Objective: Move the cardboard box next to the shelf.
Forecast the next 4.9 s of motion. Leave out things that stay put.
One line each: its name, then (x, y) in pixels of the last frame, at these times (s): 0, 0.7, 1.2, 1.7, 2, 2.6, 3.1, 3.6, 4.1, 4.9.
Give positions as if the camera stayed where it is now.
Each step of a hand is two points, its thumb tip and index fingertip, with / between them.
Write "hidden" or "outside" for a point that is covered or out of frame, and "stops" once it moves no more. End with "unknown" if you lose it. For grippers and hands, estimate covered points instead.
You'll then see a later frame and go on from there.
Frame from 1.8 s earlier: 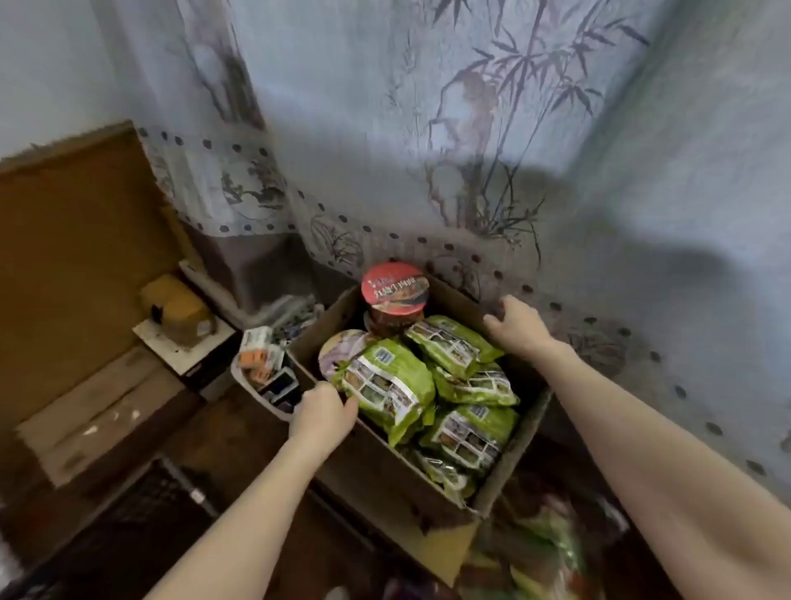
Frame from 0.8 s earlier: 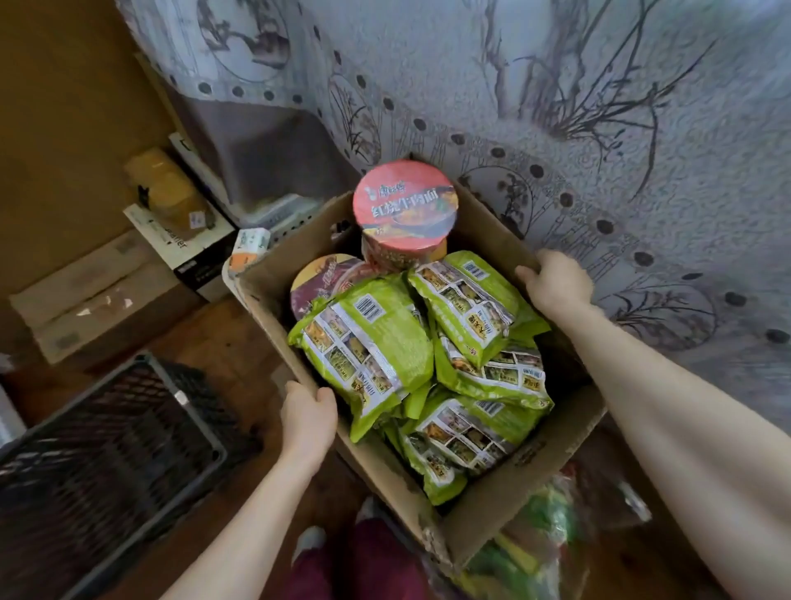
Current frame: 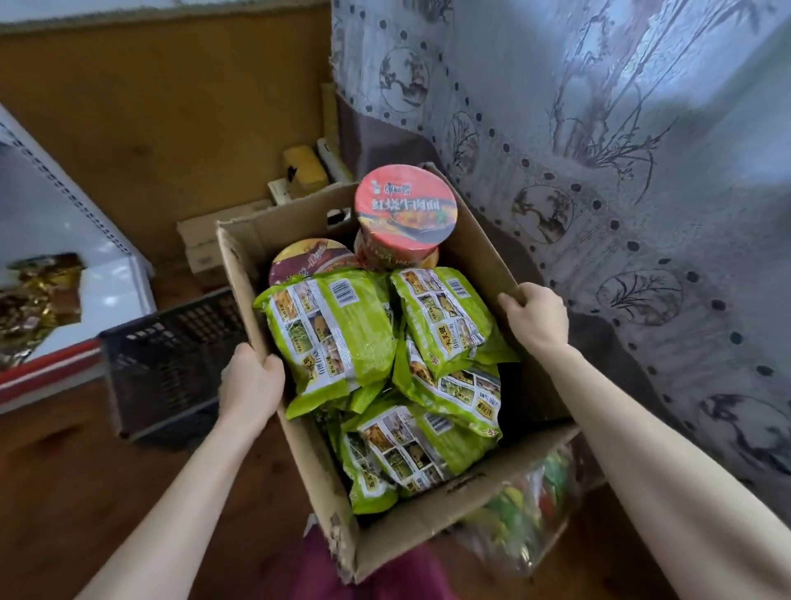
open cardboard box: (395, 365) (353, 583) outside outside hidden hidden hidden hidden hidden hidden
green instant noodle bag: (447, 315) (357, 492) outside outside hidden hidden hidden hidden hidden hidden
green instant noodle bag: (329, 335) outside outside hidden hidden hidden hidden hidden hidden hidden
green instant noodle bag: (455, 391) (414, 526) outside outside outside hidden hidden hidden hidden hidden
left hand: (265, 352)/(263, 362) outside outside unknown
right hand: (503, 293)/(507, 302) (393, 408)/(414, 422) outside outside unknown

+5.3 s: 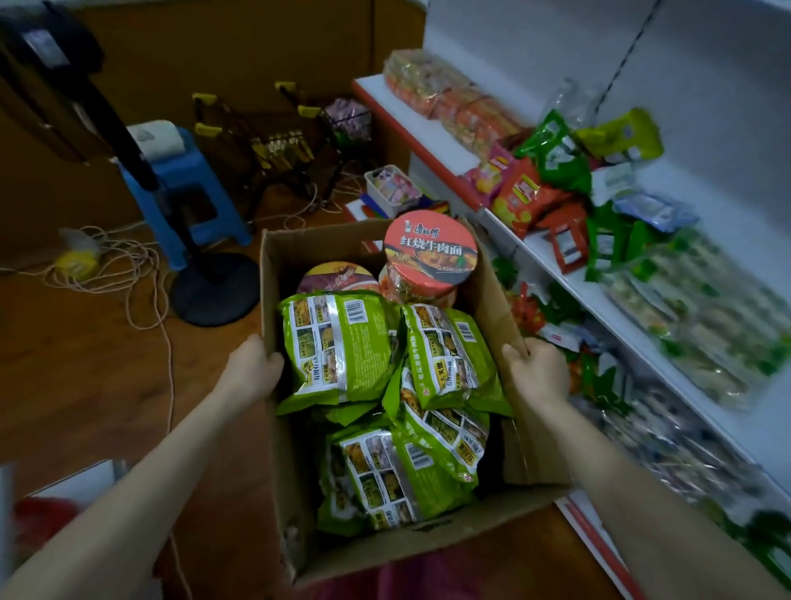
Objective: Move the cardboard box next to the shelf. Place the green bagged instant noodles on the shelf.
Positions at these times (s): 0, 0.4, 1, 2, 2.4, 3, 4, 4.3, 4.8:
open cardboard box: (400, 396) (344, 262) (313, 217) (329, 247) stops
green instant noodle bag: (451, 355) (377, 233) (336, 201) (345, 232) (343, 233) (339, 233) (350, 210) (339, 140) outside
green instant noodle bag: (336, 348) (293, 232) (281, 204) (305, 236) (307, 237) (304, 241) (291, 197) (266, 123) outside
green instant noodle bag: (442, 428) (382, 296) (347, 245) (353, 258) stops
left hand: (273, 354)/(267, 351) (246, 245)/(239, 248) (253, 217)/(251, 217) (285, 243)/(279, 246) (291, 223)/(284, 215) (307, 233)/(295, 230) (291, 191)/(280, 190) (267, 116)/(255, 115) outside
right hand: (506, 344)/(510, 361) (415, 223)/(417, 233) (363, 192)/(367, 200) (362, 223)/(367, 225) (357, 217)/(362, 216) (337, 229)/(352, 237) (348, 207)/(356, 203) (339, 135)/(348, 130) outside

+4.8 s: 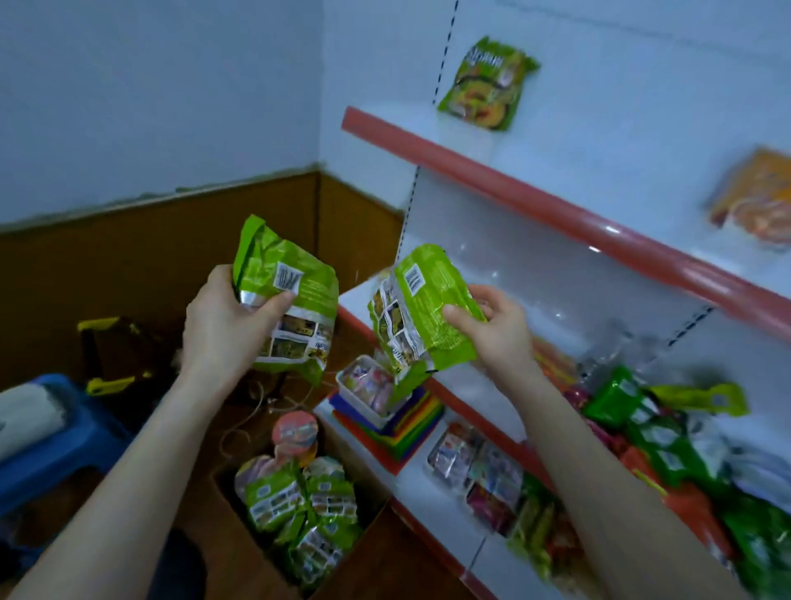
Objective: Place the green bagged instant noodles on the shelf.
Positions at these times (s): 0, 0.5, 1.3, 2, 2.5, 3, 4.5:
green instant noodle bag: (423, 317) (589, 122) (547, 123) (556, 89) (538, 149) (530, 153) (560, 119)
green instant noodle bag: (287, 301) (422, 130) (453, 70) (463, 53) (470, 62) (460, 66) (455, 74)
left hand: (292, 285)/(258, 278) (426, 109)/(405, 96) (460, 54)/(443, 38) (467, 36)/(457, 22) (476, 43)/(459, 32) (461, 47)/(447, 39) (457, 55)/(440, 48)
right hand: (442, 309)/(457, 290) (628, 108)/(648, 99) (593, 82)/(582, 93) (585, 58)/(592, 70) (570, 143)/(579, 148) (536, 124)/(555, 127) (570, 118)/(587, 127)

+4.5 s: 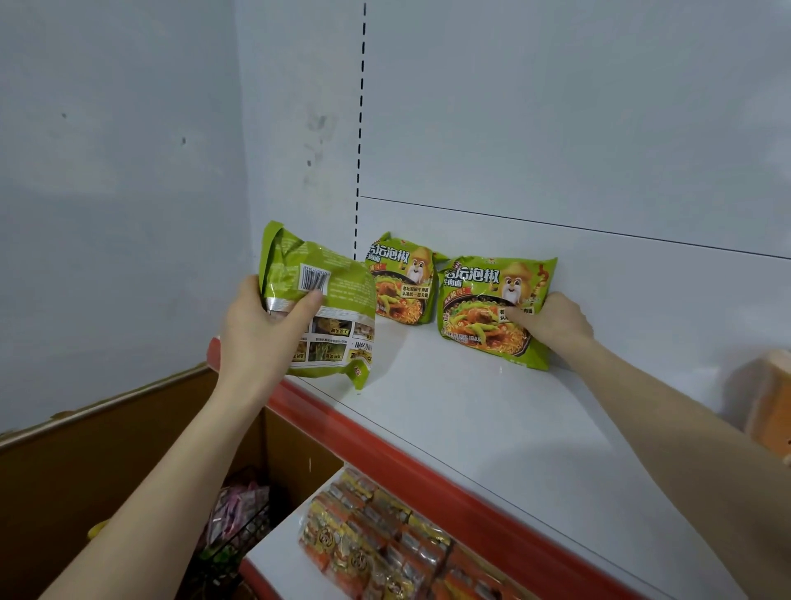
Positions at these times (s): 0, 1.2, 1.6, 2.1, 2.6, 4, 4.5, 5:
green instant noodle bag: (319, 306) (475, 293) (482, 324) (633, 306) (618, 336) (616, 346) stops
left hand: (315, 285)/(294, 277) (430, 315)/(415, 314) (442, 302)/(429, 287) (465, 409)/(434, 412) (460, 404)/(440, 395) (399, 493)/(366, 500) outside outside
right hand: (504, 308)/(530, 312) (507, 267)/(497, 254) (523, 327)/(523, 296) (673, 327)/(693, 321) (666, 362)/(674, 354) (460, 381)/(459, 364) outside outside

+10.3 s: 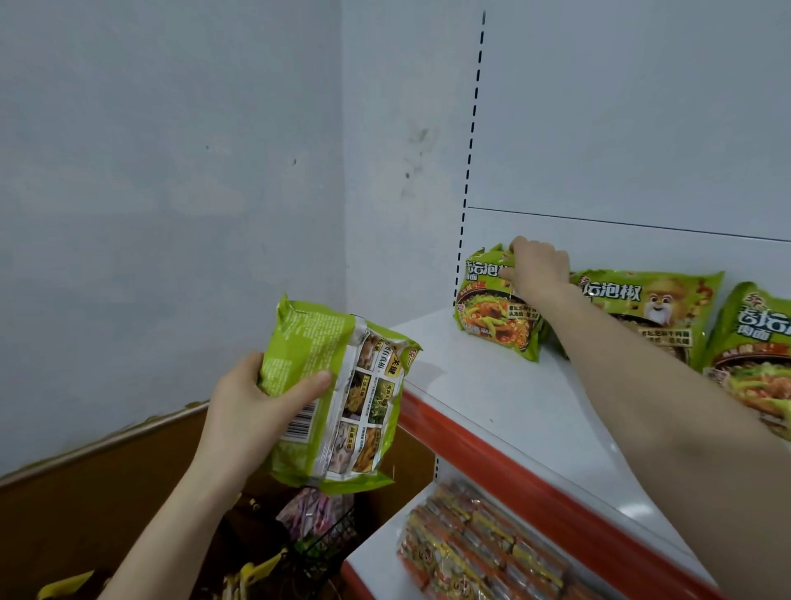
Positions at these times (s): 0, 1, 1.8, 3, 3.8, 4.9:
green instant noodle bag: (337, 396) (358, 386) (464, 321) (637, 318) (619, 334) (599, 410)
left hand: (331, 373)/(307, 365) (352, 360)/(324, 349) (420, 321)/(384, 297) (516, 405)/(507, 422) (506, 403)/(510, 403) outside
right hand: (503, 265)/(518, 251) (490, 260)/(502, 246) (515, 284)/(529, 244) (656, 320)/(678, 305) (653, 338)/(686, 346) (378, 500)/(391, 472)

